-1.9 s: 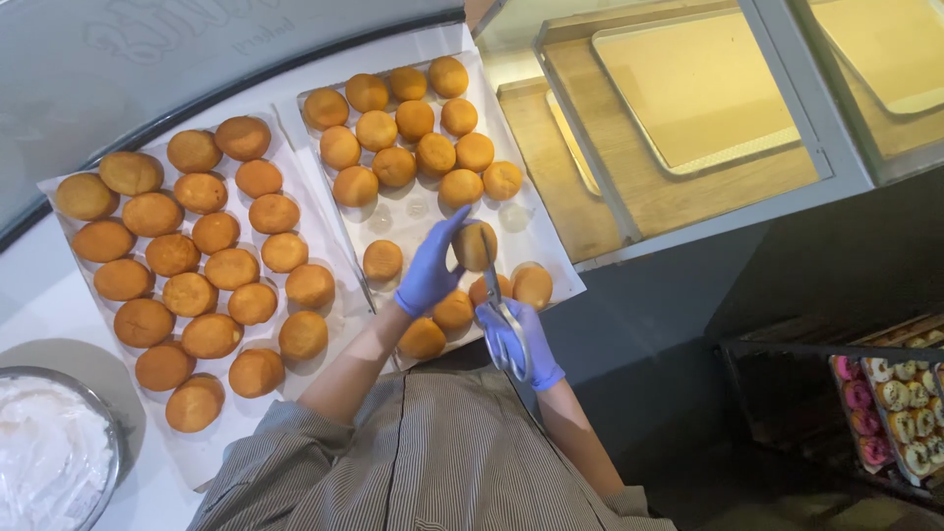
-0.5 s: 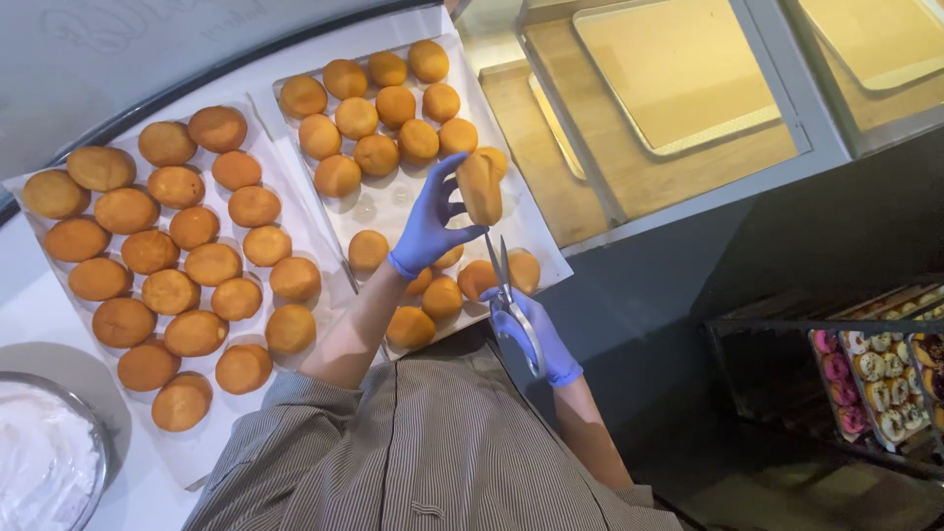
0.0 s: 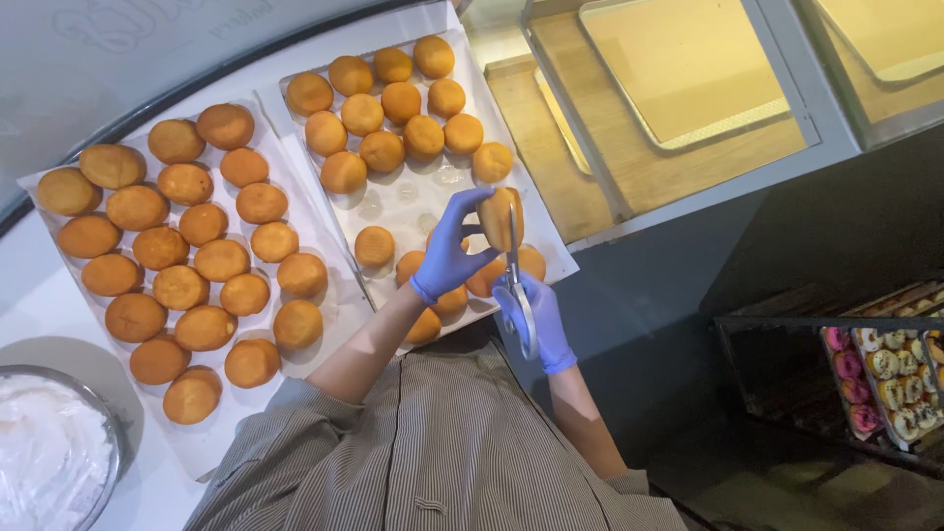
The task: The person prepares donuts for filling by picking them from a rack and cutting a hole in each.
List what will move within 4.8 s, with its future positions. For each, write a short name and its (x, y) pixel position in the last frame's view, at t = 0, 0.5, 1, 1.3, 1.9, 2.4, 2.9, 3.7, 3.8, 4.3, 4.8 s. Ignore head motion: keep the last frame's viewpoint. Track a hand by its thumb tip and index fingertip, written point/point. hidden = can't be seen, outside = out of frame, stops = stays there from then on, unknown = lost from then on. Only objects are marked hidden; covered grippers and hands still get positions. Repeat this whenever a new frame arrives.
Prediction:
metal scissors: (515, 283) (544, 283) (552, 300) (542, 292) (526, 284) (534, 279) (554, 310) (484, 291) (481, 291) (482, 281) (476, 281)
round golden donut: (501, 218) (496, 221) (482, 229) stops
round golden donut: (493, 162) (493, 162) (504, 157) (510, 159) (515, 227) (513, 208) (518, 218) stops
round golden donut: (344, 173) (344, 173) (344, 173) (344, 173) (344, 173) (344, 173) (344, 173) (407, 170) (424, 177) (457, 224) (444, 218)
left hand: (499, 254)/(491, 198) (482, 231)/(505, 208) (496, 158)/(505, 146) (500, 186)/(502, 145) (517, 260)/(513, 205) (505, 222)/(512, 173) (402, 170)/(398, 143) (432, 208)/(392, 140) (446, 215)/(406, 143) (470, 257)/(447, 197) (390, 207)/(394, 161)
right hand: (497, 287)/(496, 284) (526, 283)/(528, 297) (540, 305)/(534, 305) (529, 305)/(520, 296) (507, 295)/(500, 281) (510, 278)/(514, 289) (534, 314)/(538, 317) (466, 308)/(461, 291) (465, 310)/(458, 290) (459, 296)/(463, 283) (452, 287)/(463, 293)

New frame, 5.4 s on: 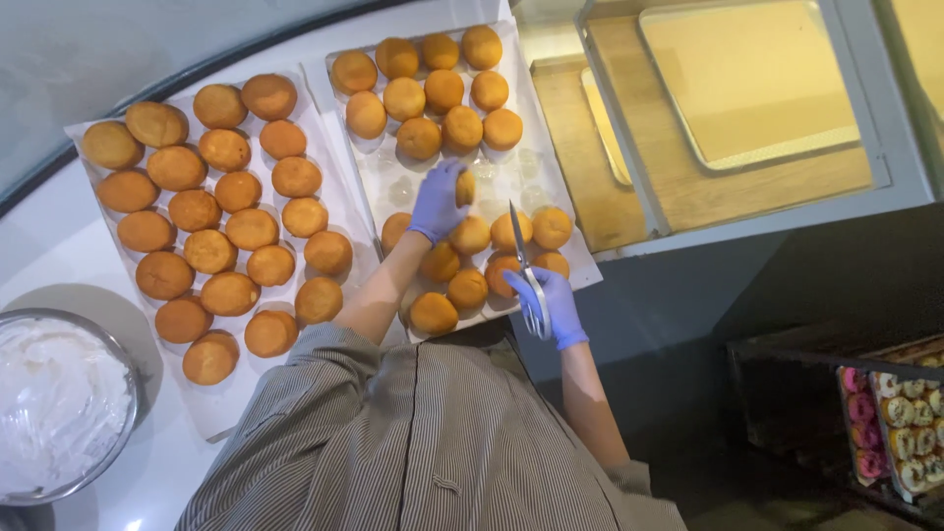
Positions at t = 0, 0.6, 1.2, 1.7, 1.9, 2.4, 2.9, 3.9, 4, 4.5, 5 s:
metal scissors: (527, 271) (549, 288) (517, 288) (521, 279) (519, 278) (546, 268) (551, 270) (515, 261) (518, 259) (572, 269) (554, 264)
round golden donut: (463, 187) (443, 209) stops
round golden donut: (419, 139) (424, 137) (467, 163) (507, 215) (501, 213) (495, 195) stops
round golden donut: (462, 128) (462, 128) (462, 128) (462, 128) (462, 128) (462, 128) (472, 125) (501, 204) (506, 201) (527, 194) (527, 194)
round golden donut: (501, 128) (501, 128) (501, 128) (501, 128) (501, 128) (501, 128) (501, 128) (501, 128) (501, 128) (501, 130) (518, 142)
left hand: (464, 203)/(463, 169) (424, 134)/(429, 120) (488, 204)/(457, 125) (511, 245)/(504, 183) (507, 241)/(500, 176) (488, 190)/(504, 164) (459, 143)/(462, 114) (507, 227)/(496, 165) (502, 224)/(494, 158) (532, 159)/(538, 149) (522, 174)/(515, 117)
right hand: (508, 276)/(514, 289) (533, 297)/(534, 301) (498, 304)/(491, 283) (496, 288)/(499, 271) (493, 285)/(500, 276) (525, 275)/(529, 286) (535, 279)/(530, 276) (498, 268)/(496, 267) (497, 262)/(498, 263) (552, 274)/(553, 282) (541, 278)/(532, 261)

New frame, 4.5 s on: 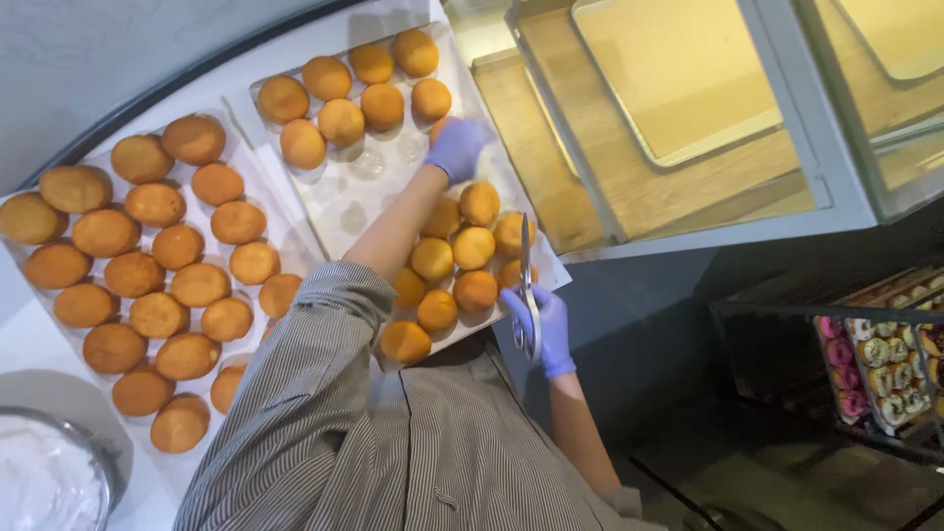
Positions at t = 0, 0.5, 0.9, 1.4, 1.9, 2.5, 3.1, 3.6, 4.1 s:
metal scissors: (525, 286) (503, 287) (465, 309) (450, 308) (457, 288) (461, 290) (440, 308) (451, 282) (492, 281)
round golden donut: (444, 136) (453, 160) (408, 211) (416, 252) (356, 219) (344, 209) stops
round golden donut: (302, 143) (302, 143) (302, 143) (302, 143) (302, 143) (301, 146) (406, 257) (401, 199) (377, 190)
left hand: (479, 164)/(485, 153) (461, 194)/(444, 136) (422, 246)/(388, 181) (428, 282)/(394, 228) (353, 231)/(351, 186) (320, 167)/(292, 125) (425, 288)/(391, 229) (394, 218)/(378, 153) (355, 112)/(359, 99)
right hand: (505, 294)/(507, 300) (491, 304)/(481, 285) (450, 330)/(442, 305) (430, 322)/(430, 313) (436, 296)/(444, 301) (444, 307)/(439, 293) (423, 326)/(418, 309) (429, 291)/(441, 299) (477, 298)/(477, 285)

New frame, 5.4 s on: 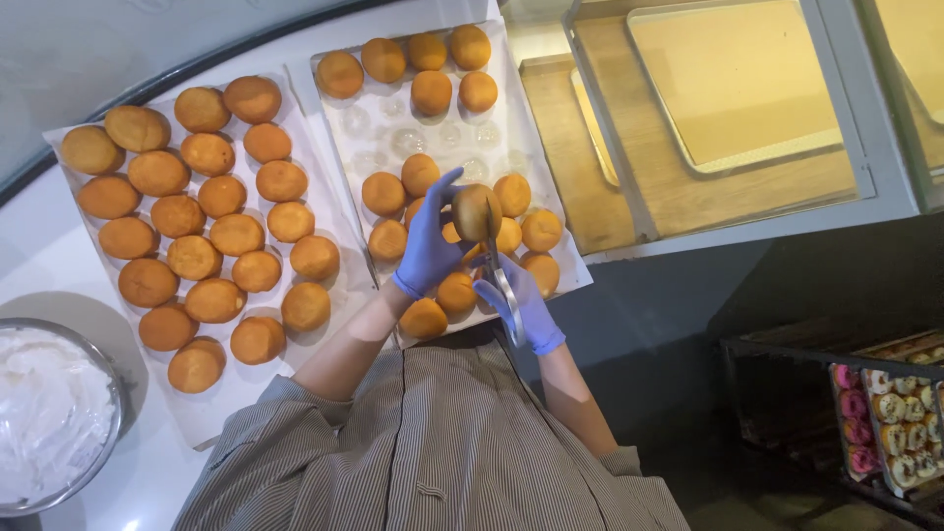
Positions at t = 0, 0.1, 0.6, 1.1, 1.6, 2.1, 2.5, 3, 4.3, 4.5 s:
metal scissors: (496, 265) (499, 262) (538, 265) (524, 264) (531, 281) (526, 257) (552, 239) (537, 244) (526, 244) (524, 234)
round golden donut: (475, 212) (476, 203) (471, 162) stops
round golden donut: (431, 91) (431, 91) (435, 99) (471, 131) (522, 220) (506, 197) (511, 157) stops
round golden donut: (478, 91) (478, 91) (478, 91) (478, 91) (478, 91) (478, 91) (478, 91) (475, 115) (502, 114) (510, 119)
left hand: (484, 239)/(463, 173) (476, 225)/(458, 156) (449, 113)/(430, 86) (480, 163)/(459, 102) (519, 255)/(521, 193) (496, 220)/(504, 152) (493, 129)/(500, 117) (481, 140)/(474, 92) (484, 132)/(502, 92) (492, 124)/(494, 94)
right hand: (472, 281)/(476, 274) (473, 270)/(479, 274) (517, 271)/(519, 277) (515, 276)/(497, 265) (514, 295)/(501, 270) (504, 262)/(508, 265) (532, 243)/(536, 257) (527, 251)/(512, 243) (502, 254)/(514, 262) (503, 248)/(513, 252)

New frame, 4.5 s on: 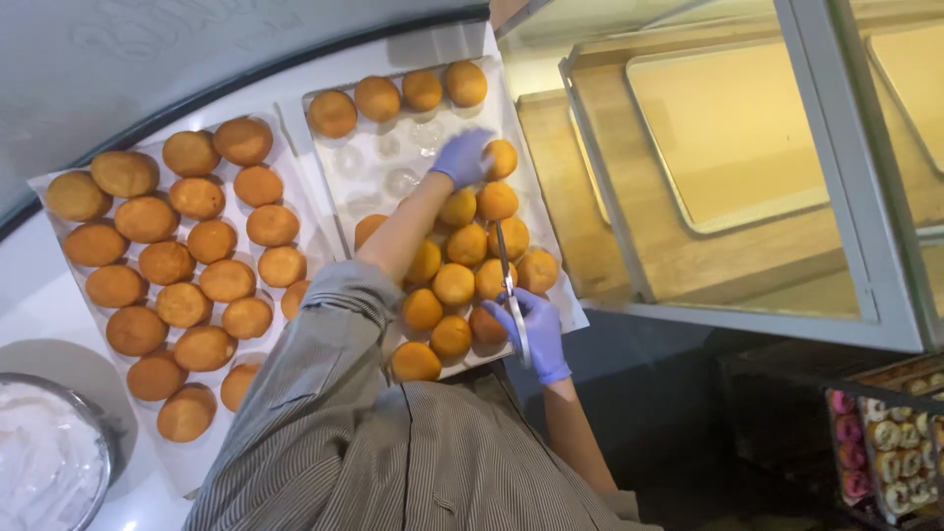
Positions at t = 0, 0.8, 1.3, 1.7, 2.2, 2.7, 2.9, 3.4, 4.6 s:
metal scissors: (509, 289) (496, 307) (484, 333) (470, 330) (466, 294) (493, 292) (492, 296) (498, 311) (510, 274)
round golden donut: (332, 114) (417, 169) (461, 256) (449, 272) (391, 177) (375, 187) stops
round golden donut: (378, 99) (378, 99) (378, 99) (378, 99) (378, 99) (391, 101) (409, 114) (478, 250) (407, 163)
left hand: (485, 159)/(488, 129) (435, 200)/(402, 139) (461, 285)/(457, 231) (456, 302)/(438, 243) (376, 191)/(385, 148) (399, 126)/(386, 75) (419, 141)/(400, 93) (460, 272)/(473, 227) (423, 111)/(420, 84)
right hand: (487, 304)/(498, 306) (477, 326)/(473, 310) (462, 353)/(462, 330) (444, 345)/(458, 333) (445, 302)/(455, 310) (475, 305)/(475, 297) (477, 312)/(468, 297) (478, 330)/(468, 305) (494, 293)/(498, 290)

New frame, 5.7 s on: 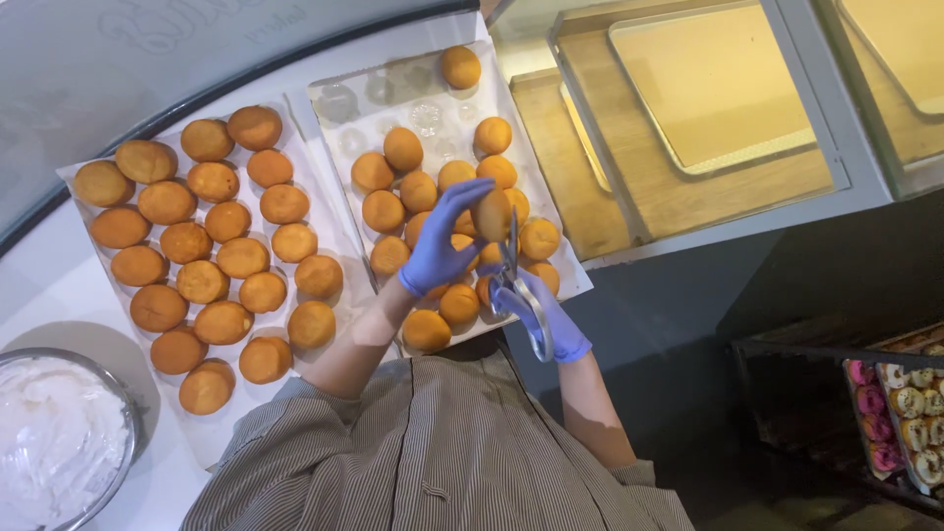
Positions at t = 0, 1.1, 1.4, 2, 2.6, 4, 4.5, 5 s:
metal scissors: (510, 276) (525, 247) (531, 234) (524, 272) (513, 254) (493, 306) (474, 285) (492, 269)
round golden donut: (493, 215) (446, 147) stops
round golden donut: (460, 68) (459, 83) (463, 87) (510, 215) (478, 142) (468, 118) stops
large darker brown donut: (254, 127) (254, 127) (254, 127) (254, 127) (254, 127) (473, 252) (435, 230) (378, 129)
left hand: (488, 240)/(488, 185) (471, 100)/(455, 66) (476, 107)/(458, 74) (500, 244)/(505, 184) (462, 153)/(476, 108) (465, 274)/(465, 211) (431, 245)/(414, 173) (335, 151)/(316, 135)
right hand: (493, 291)/(478, 274) (513, 259)/(508, 257) (520, 246)/(510, 241) (506, 285)/(497, 274) (494, 257)/(498, 271) (479, 331)/(467, 307) (456, 298)/(465, 302) (478, 283)/(478, 290)

